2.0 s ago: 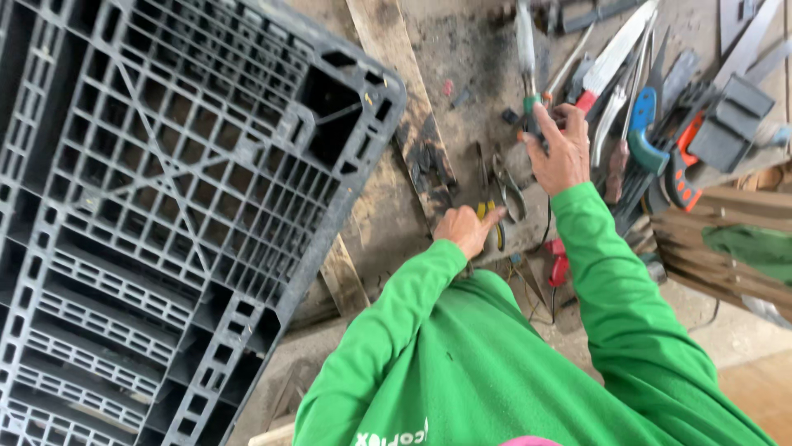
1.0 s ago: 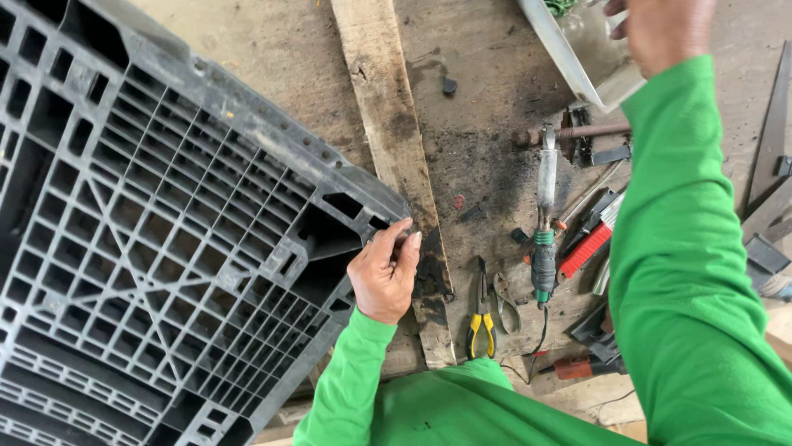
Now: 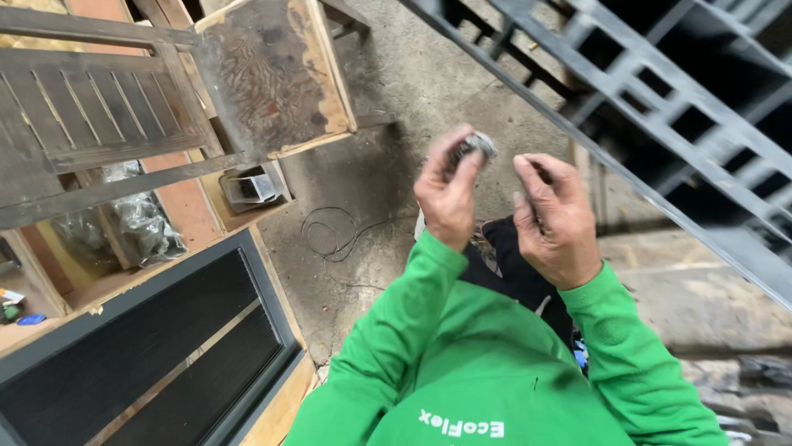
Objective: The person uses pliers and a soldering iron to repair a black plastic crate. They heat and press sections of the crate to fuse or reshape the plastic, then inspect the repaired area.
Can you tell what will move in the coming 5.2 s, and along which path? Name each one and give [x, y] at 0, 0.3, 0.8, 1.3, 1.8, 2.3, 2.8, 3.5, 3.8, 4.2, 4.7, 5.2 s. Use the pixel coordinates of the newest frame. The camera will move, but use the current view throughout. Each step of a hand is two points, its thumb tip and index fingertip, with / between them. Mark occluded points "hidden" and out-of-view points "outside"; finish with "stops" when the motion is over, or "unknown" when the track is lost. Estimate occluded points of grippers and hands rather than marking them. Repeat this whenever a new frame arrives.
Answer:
small crumpled grey rag: [476, 147] [425, 44] hidden hidden hidden hidden hidden hidden [499, 100] [632, 192] [783, 440] outside
small black plastic strip: [535, 186] [468, 101] [481, 76] [496, 47] [541, 19] [541, 24] [543, 35] [549, 26] [573, 61] [639, 222] [773, 418] hidden
left hand: [476, 156]/[468, 133] [426, 54]/[415, 34] outside [486, 4]/outside [466, 22]/[468, 12] [484, 41]/[491, 27] [460, 44]/[461, 37] [496, 76]/[499, 58] [490, 106]/[493, 98] [614, 173]/[613, 176] outside/[784, 427] outside
right hand: [519, 195]/[518, 158] [466, 100]/[458, 72] [469, 48]/[467, 17] [484, 36]/[479, 15] [523, 22]/[519, 1] [523, 23]/[525, 0] [530, 22]/outside [534, 12]/outside [546, 55]/[560, 15] [619, 227]/[669, 184] outside outside

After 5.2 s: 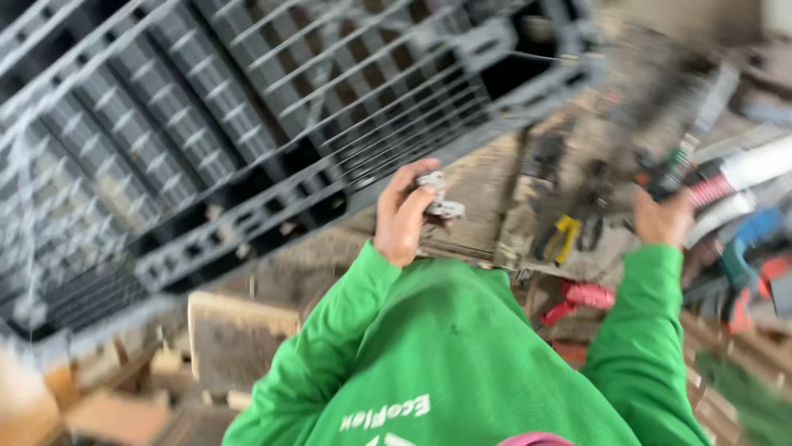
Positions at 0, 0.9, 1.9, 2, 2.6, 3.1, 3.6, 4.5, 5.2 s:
soldering iron with green and black handle: [688, 146] [225, 255] outside outside outside outside outside outside [10, 124]
small crumpled grey rag: [437, 196] hidden hidden hidden [7, 80] [23, 122] [35, 123] [63, 108] [46, 100]
small black plastic strip: hidden hidden hidden hidden hidden hidden hidden [51, 119] [35, 113]
left hand: [425, 191]/[433, 169] [54, 202]/[46, 194] [26, 89]/[16, 94] [24, 81]/[14, 83] [21, 80]/[8, 73] [29, 131]/[11, 109] [44, 134]/[27, 110] [72, 119]/[52, 91] [60, 111]/[32, 81]
right hand: [635, 185]/[664, 182] [364, 228]/[376, 224] [90, 221]/[133, 212] [87, 218]/[125, 212] [82, 193]/[101, 196] [96, 191]/[110, 195] [98, 193]/[119, 194] [87, 227]/[118, 191] [127, 216]/[145, 215]

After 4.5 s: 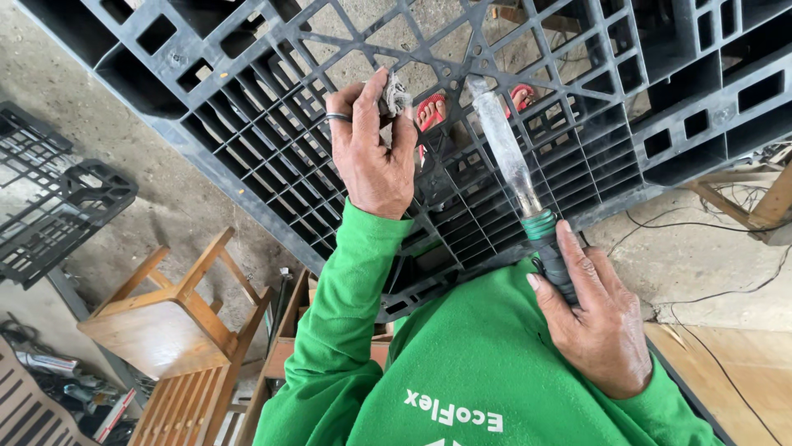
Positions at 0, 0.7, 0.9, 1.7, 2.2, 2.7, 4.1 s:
soldering iron with green and black handle: [528, 202] [551, 202] [542, 209] [606, 196] [661, 186] outside [724, 120]
small crumpled grey rag: [396, 95] [391, 93] [400, 87] [477, 73] [485, 47] [614, 146] hidden
left hand: [404, 110]/[382, 71] [401, 105]/[379, 65] [406, 106]/[383, 59] [474, 75]/[465, 48] [474, 58]/[480, 34] [613, 125]/[624, 112] [584, 57]/[542, 28]
right hand: [534, 280]/[564, 221] [611, 260]/[563, 234] [609, 263]/[554, 237] [658, 265]/[600, 226] [688, 271]/[639, 234] outside [791, 201]/[765, 135]

